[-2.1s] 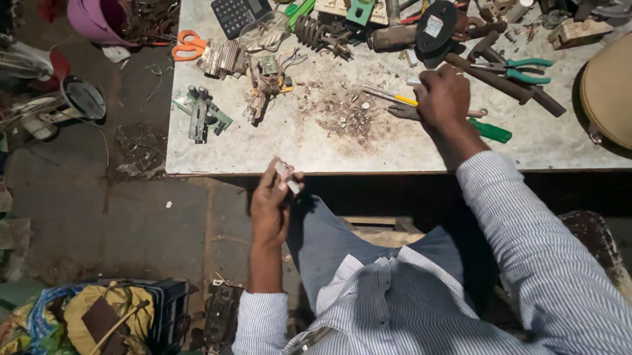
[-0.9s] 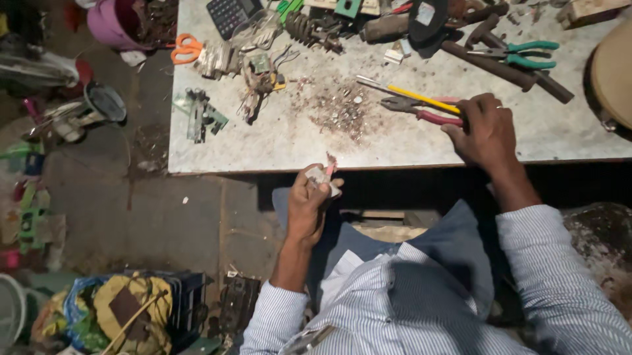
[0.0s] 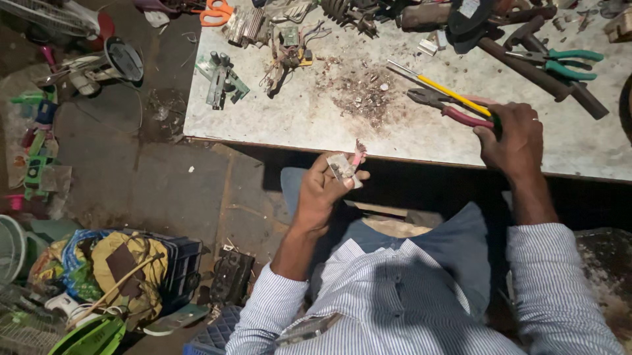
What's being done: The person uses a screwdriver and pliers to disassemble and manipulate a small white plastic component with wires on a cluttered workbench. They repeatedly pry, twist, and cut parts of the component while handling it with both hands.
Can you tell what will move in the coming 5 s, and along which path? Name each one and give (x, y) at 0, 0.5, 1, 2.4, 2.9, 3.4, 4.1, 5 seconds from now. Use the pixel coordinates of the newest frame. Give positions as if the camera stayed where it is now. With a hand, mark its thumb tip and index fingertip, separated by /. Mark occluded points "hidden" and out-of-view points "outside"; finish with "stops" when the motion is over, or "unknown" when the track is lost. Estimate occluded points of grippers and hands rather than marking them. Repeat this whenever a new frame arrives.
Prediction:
small white ribbed component with pink wire: (345, 168) (343, 168) (329, 159) (339, 157) (340, 154) (346, 152) (359, 146) (371, 150)
red and pink handled pliers: (446, 106) (446, 106) (446, 106) (488, 144) (387, 199) (382, 195) (390, 189) (399, 193)
yellow screwdriver with green handle: (454, 96) (459, 97) (462, 92) (478, 84) stops
left hand: (352, 180)/(350, 157) (348, 178)/(346, 157) (337, 163)/(334, 150) (348, 164)/(347, 152) (352, 165)/(344, 146) (353, 163)/(348, 146) (360, 171)/(359, 147) (361, 155)/(374, 148)
right hand: (477, 133)/(493, 113) (478, 133)/(491, 114) (503, 129)/(512, 112) (466, 156)/(455, 153) (386, 219)/(386, 227) (384, 220)/(378, 229) (392, 216)/(386, 222) (400, 225)/(397, 223)

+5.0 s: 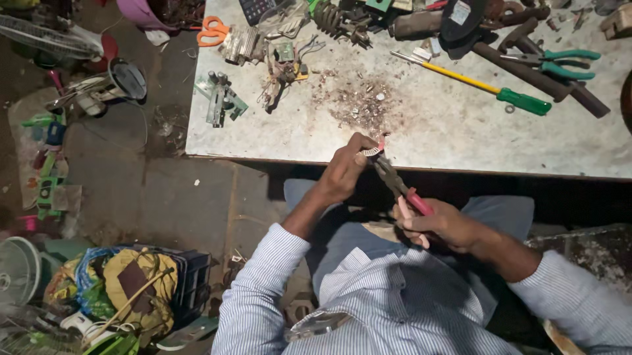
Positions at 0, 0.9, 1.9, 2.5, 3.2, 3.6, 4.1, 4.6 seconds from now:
small white ribbed component with pink wire: (371, 151) (383, 124) (378, 121) (388, 100) (372, 109) (361, 105) (362, 106) (367, 106)
red and pink handled pliers: (402, 192) (421, 161) (420, 156) (420, 137) (414, 137) (448, 113) (452, 96) (460, 101)
left hand: (361, 156)/(374, 149) (370, 143)/(371, 98) (357, 131)/(386, 98) (375, 118)/(368, 75) (375, 118)/(377, 98) (368, 112)/(374, 107) (369, 115)/(375, 105) (378, 118)/(377, 103)
right hand: (405, 224)/(402, 222) (428, 196)/(423, 189) (436, 200)/(424, 192) (424, 173)/(422, 159) (423, 166)/(423, 143) (450, 137)/(462, 110) (430, 107)/(439, 95) (377, 98)/(378, 93)

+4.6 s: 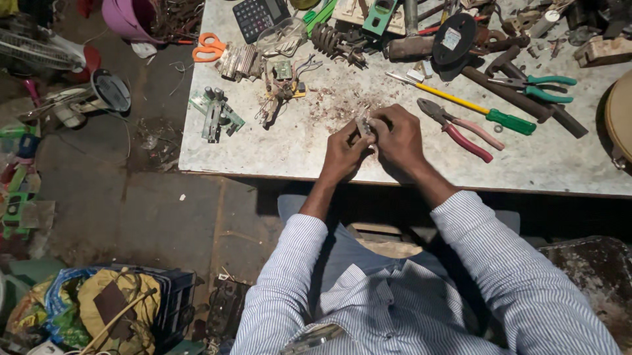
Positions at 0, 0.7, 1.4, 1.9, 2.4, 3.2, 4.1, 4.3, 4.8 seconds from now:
small white ribbed component with pink wire: (363, 126) (364, 125) (361, 122) (361, 121) (361, 122) (354, 122) (327, 126) (325, 126) (352, 139)
left hand: (374, 138)/(372, 124) (371, 137)/(370, 123) (369, 135)/(368, 120) (368, 134)/(367, 118) (367, 133)/(366, 115) (356, 126)/(363, 121) (320, 129)/(325, 124) (329, 124)/(322, 125) (373, 137)/(366, 137)
right hand: (374, 119)/(375, 115) (371, 118)/(371, 116) (370, 118)/(370, 116) (371, 118)/(370, 113) (370, 120)/(370, 113) (382, 115)/(381, 104) (346, 133)/(353, 123) (349, 128)/(355, 120) (389, 133)/(381, 138)

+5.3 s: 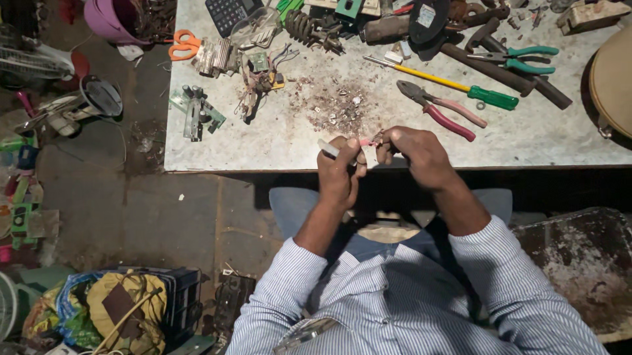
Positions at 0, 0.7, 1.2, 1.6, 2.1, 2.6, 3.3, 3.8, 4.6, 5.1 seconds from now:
small white ribbed component with pink wire: (338, 152) (334, 161) (335, 161) (331, 162) (332, 169) (333, 171) (332, 173) (338, 173) (353, 190) (343, 184)
left hand: (354, 140)/(354, 152) (350, 154)/(353, 163) (346, 151)/(351, 159) (347, 153)/(348, 163) (352, 163)/(354, 165) (356, 164)/(356, 166) (353, 159)/(353, 159) (362, 164)/(360, 158) (374, 175)/(367, 170) (371, 181)/(366, 176)
right hand: (395, 132)/(378, 148) (377, 152)/(371, 158) (381, 154)/(378, 164) (376, 165)/(378, 132) (376, 161)/(377, 143) (381, 157)/(376, 132) (401, 147)/(379, 144) (384, 154)/(383, 146) (391, 157)/(384, 152) (380, 163)/(374, 162)

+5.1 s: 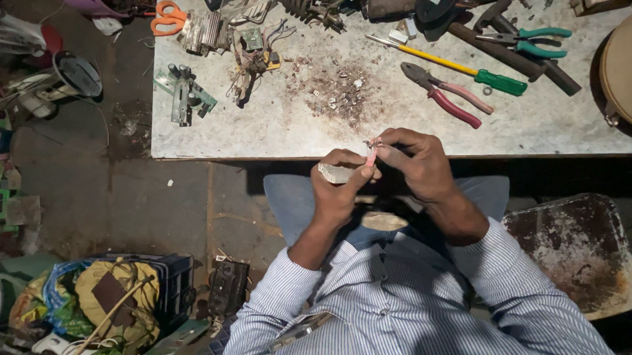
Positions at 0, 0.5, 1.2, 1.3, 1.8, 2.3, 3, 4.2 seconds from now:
small white ribbed component with pink wire: (341, 172) (341, 163) (338, 170) (337, 170) (342, 176) (346, 186) (363, 209) (343, 178)
left hand: (370, 169)/(365, 164) (371, 163)/(358, 137) (364, 154)/(359, 141) (364, 155)/(360, 145) (369, 173)/(366, 170) (370, 174)/(368, 173) (381, 190)/(370, 195) (360, 170)/(365, 166)
right hand: (380, 150)/(374, 149) (380, 150)/(383, 147) (375, 151)/(376, 147) (376, 151)/(375, 147) (371, 164)/(372, 157) (375, 167)/(374, 162) (383, 160)/(383, 164) (362, 161)/(369, 157)

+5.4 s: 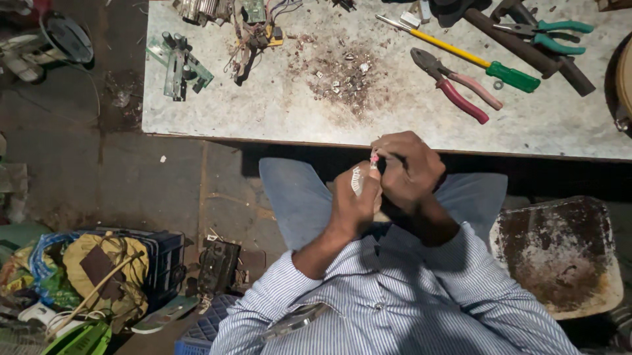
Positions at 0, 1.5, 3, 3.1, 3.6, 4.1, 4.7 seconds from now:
small white ribbed component with pink wire: (359, 178) (353, 179) (343, 153) (345, 144) (354, 130) (362, 136) (368, 145)
red and pink handled pliers: (447, 79) (447, 79) (446, 86) (446, 83) (432, 137) (404, 158) (403, 163)
left hand: (376, 171)/(374, 189) (366, 167)/(360, 161) (361, 153)/(363, 162) (366, 143)/(364, 156) (370, 124)/(366, 125) (374, 130)/(366, 116) (363, 155)/(361, 135)
right hand: (386, 149)/(385, 146) (372, 160)/(367, 160) (447, 107)/(462, 78) (447, 106)/(458, 79) (429, 153)/(415, 149) (403, 173)/(400, 167) (407, 184)/(403, 178)

